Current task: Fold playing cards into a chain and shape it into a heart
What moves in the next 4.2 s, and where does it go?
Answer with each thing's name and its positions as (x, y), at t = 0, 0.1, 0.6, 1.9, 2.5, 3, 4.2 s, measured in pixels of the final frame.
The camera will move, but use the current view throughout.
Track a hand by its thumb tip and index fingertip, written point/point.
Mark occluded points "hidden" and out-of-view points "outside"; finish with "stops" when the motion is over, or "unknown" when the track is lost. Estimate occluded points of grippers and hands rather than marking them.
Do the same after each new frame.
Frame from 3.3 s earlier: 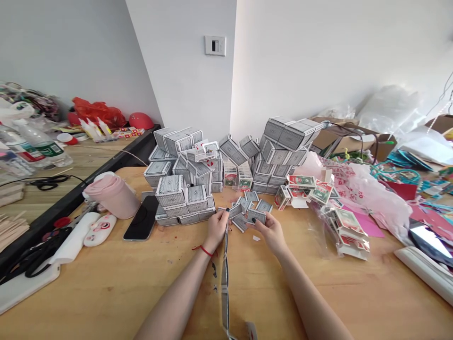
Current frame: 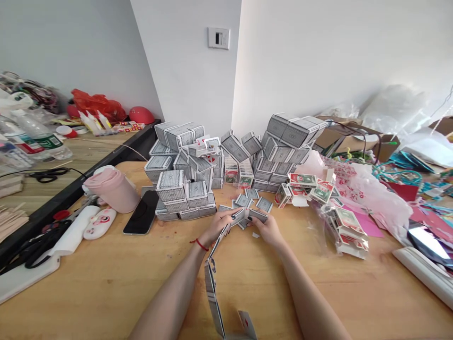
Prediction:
chain of folded playing cards: (210, 283) (210, 283) (208, 284) (235, 282) (236, 286) (241, 288) (242, 295)
folded gray-backed playing card: (258, 215) (258, 215) (256, 217) (245, 214) (252, 211) hidden (242, 202)
left hand: (233, 219)/(243, 211) (233, 219)/(243, 211) (232, 221)/(242, 214) (235, 214)/(240, 207) (228, 211)/(234, 210) (226, 211)/(232, 210) (222, 216)/(227, 211)
right hand: (252, 217)/(250, 217) (252, 218)/(250, 217) (248, 220)/(248, 219) (246, 223)/(248, 209) (258, 216)/(257, 208) (241, 220)/(240, 207) (244, 210)/(240, 202)

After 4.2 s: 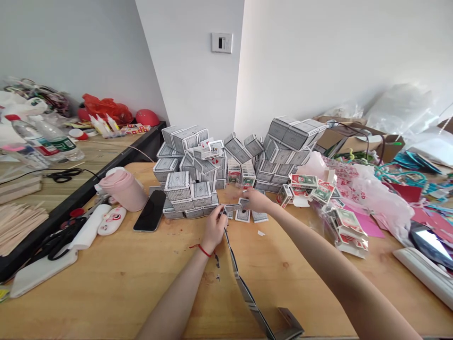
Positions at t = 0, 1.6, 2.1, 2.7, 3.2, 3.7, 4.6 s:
chain of folded playing cards: (244, 288) (253, 247) (255, 253) (249, 248) (248, 255) (246, 263) (250, 281)
left hand: (225, 215)/(230, 210) (220, 214)/(221, 203) (231, 220)/(231, 205) (225, 219)/(235, 209) (228, 216)/(239, 212) (223, 210)/(235, 214) (240, 215)/(241, 211)
right hand: (246, 210)/(243, 201) (273, 244)/(262, 243) unknown

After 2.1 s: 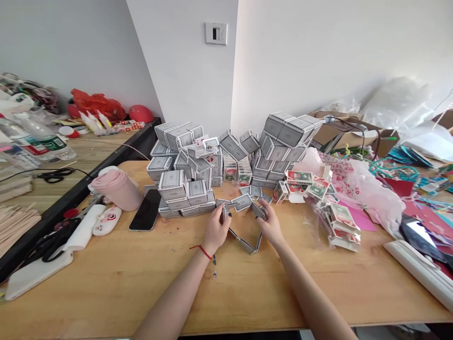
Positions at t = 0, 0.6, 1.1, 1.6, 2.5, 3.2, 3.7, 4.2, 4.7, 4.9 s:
chain of folded playing cards: (251, 249) (245, 246) (244, 252) (242, 259) (246, 277) (247, 280) (252, 276) (250, 265) (246, 267) (244, 263)
left hand: (227, 218)/(227, 203) (221, 218)/(231, 207) (225, 214)/(235, 210) (219, 208)/(231, 212) (236, 213)/(237, 209) (230, 210)/(230, 208) (234, 216)/(234, 216) (233, 216)/(238, 216) (233, 214)/(238, 213) (230, 212)/(234, 209)

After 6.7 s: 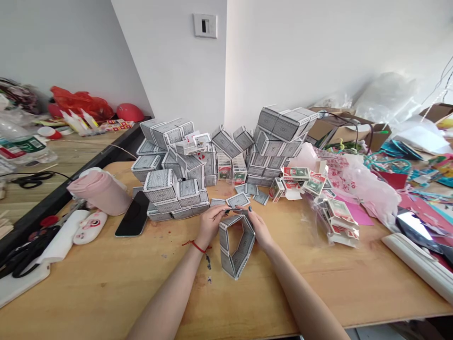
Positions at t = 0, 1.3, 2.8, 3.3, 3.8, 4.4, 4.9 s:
chain of folded playing cards: (236, 270) (237, 271) (242, 277) (246, 283) (248, 280) (238, 261) (232, 259)
left hand: (225, 211)/(230, 209) (228, 213)/(232, 210) (232, 215)/(237, 210) (235, 220)/(237, 218) (235, 218)/(239, 216) (230, 223)/(236, 209) (221, 212)/(228, 202)

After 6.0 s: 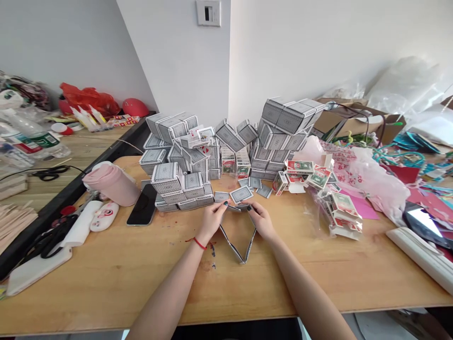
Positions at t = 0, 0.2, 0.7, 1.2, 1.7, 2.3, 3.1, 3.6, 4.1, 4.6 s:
chain of folded playing cards: (243, 260) (239, 256) (237, 248) (239, 247) (239, 248) (239, 248) (238, 248) (237, 248) (244, 221) (237, 217)
left hand: (226, 207)/(232, 201) (225, 216)/(230, 199) (223, 216)/(232, 208) (223, 217)/(234, 203) (226, 219)/(243, 209) (220, 211)/(237, 206) (224, 217)/(239, 205) (225, 208)/(229, 201) (223, 207)/(228, 207) (221, 208)/(227, 207)
right hand: (248, 209)/(243, 203) (253, 208)/(248, 201) (260, 210)/(254, 201) (266, 213)/(259, 204) (263, 210)/(254, 204) (269, 202)/(251, 207) (256, 204)/(251, 206) (239, 205)/(239, 209) (238, 201)/(236, 209) (237, 207)/(235, 210)

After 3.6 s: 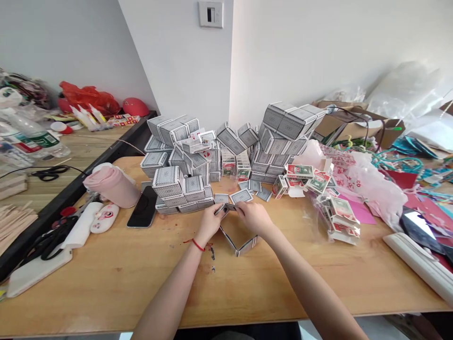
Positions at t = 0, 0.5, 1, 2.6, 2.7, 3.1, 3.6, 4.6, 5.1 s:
chain of folded playing cards: (237, 251) (245, 225) (237, 221) (241, 225) (241, 224) (244, 234) (241, 241) (239, 247) (238, 252)
left hand: (225, 212)/(230, 205) (224, 211)/(228, 211) (222, 211)/(227, 211) (224, 216)/(232, 214) (225, 214)/(231, 213) (223, 212)/(227, 206) (226, 213)/(233, 206) stops

